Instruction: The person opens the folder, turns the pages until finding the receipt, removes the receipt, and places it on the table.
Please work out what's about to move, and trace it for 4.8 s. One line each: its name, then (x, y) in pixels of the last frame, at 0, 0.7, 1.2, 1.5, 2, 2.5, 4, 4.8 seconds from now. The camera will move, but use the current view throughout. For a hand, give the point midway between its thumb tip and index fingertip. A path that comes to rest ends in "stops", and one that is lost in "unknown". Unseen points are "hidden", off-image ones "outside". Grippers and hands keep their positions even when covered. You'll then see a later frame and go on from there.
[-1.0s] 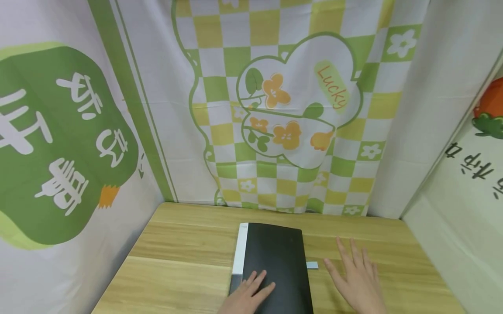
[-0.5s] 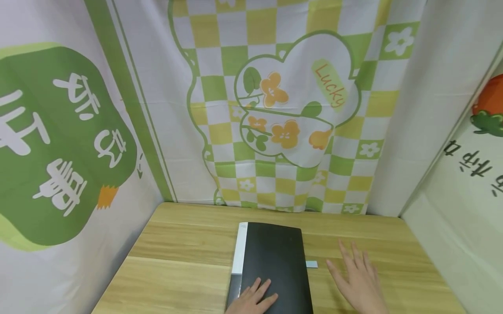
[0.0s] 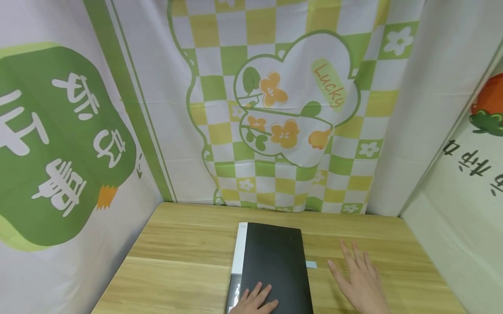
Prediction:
black folder: (271, 269) (271, 267) (265, 266) (256, 266) (241, 265) (228, 271) stops
left hand: (281, 311) (271, 309) (255, 304) (243, 302) (228, 297) (202, 296) (154, 293) (195, 289)

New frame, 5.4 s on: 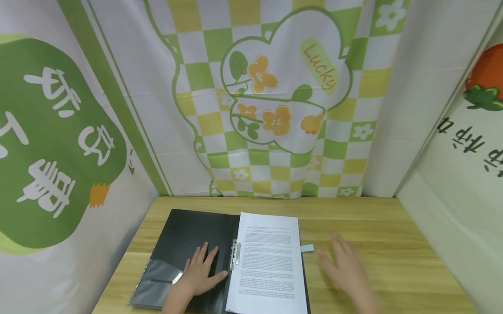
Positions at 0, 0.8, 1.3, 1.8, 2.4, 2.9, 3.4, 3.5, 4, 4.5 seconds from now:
printed paper sheet: (267, 263) (267, 263) (267, 263) (267, 263) (262, 259) (263, 259) (263, 260) (262, 259) (254, 259) (253, 254)
right hand: (325, 239) (311, 246) (306, 248) (305, 250) (304, 251) (300, 264) (301, 264) (300, 261) (275, 255) (264, 261)

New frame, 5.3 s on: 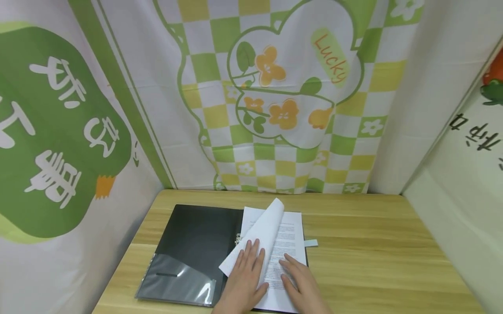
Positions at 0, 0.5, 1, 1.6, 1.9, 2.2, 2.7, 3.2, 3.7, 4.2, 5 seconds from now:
printed paper sheet: (258, 242) (249, 242) (225, 254) (217, 254) (215, 255) (214, 255) (213, 248) stops
printed paper sheet: (283, 258) (283, 258) (283, 258) (283, 258) (283, 258) (283, 258) (272, 259) (272, 257) (271, 255) (270, 251) (264, 248)
left hand: (268, 264) (260, 258) (252, 258) (247, 259) (246, 260) (246, 259) (238, 261) (236, 260) (235, 260) (225, 261) (218, 268)
right hand: (283, 266) (302, 260) (310, 255) (307, 257) (306, 257) (306, 257) (308, 260) (310, 256) (308, 256) (299, 257) (275, 265)

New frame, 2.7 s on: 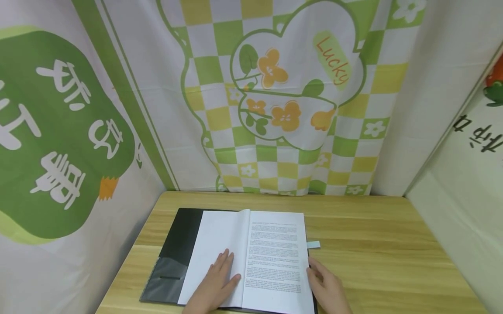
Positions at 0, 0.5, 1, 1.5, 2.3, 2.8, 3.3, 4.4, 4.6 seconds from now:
printed paper sheet: (276, 260) (275, 258) (275, 257) (274, 254) (268, 252) (260, 247) (252, 244) (246, 243) (243, 244)
left hand: (240, 262) (239, 262) (237, 261) (228, 262) (220, 269) (219, 260) (252, 257) (257, 264) (256, 263)
right hand: (310, 262) (312, 258) (311, 258) (301, 259) (277, 267) (265, 262) (263, 264) (305, 255) (311, 255)

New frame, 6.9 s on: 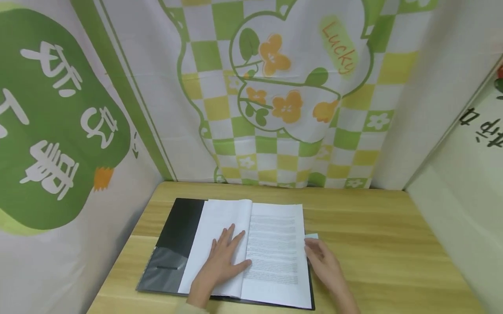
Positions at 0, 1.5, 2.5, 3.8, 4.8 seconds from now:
printed paper sheet: (275, 253) (274, 242) (269, 241) (265, 240) (256, 236)
left hand: (251, 242) (240, 236) unknown
right hand: (310, 240) (308, 234) (296, 231) (280, 234) (267, 242)

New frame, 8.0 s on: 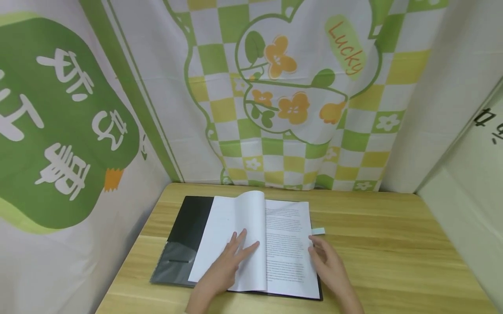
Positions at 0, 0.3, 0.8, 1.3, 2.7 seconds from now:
printed paper sheet: (242, 242) (236, 242) (236, 242) (235, 240) (229, 238)
left hand: (248, 253) (250, 258) (269, 262) (265, 256) (250, 247)

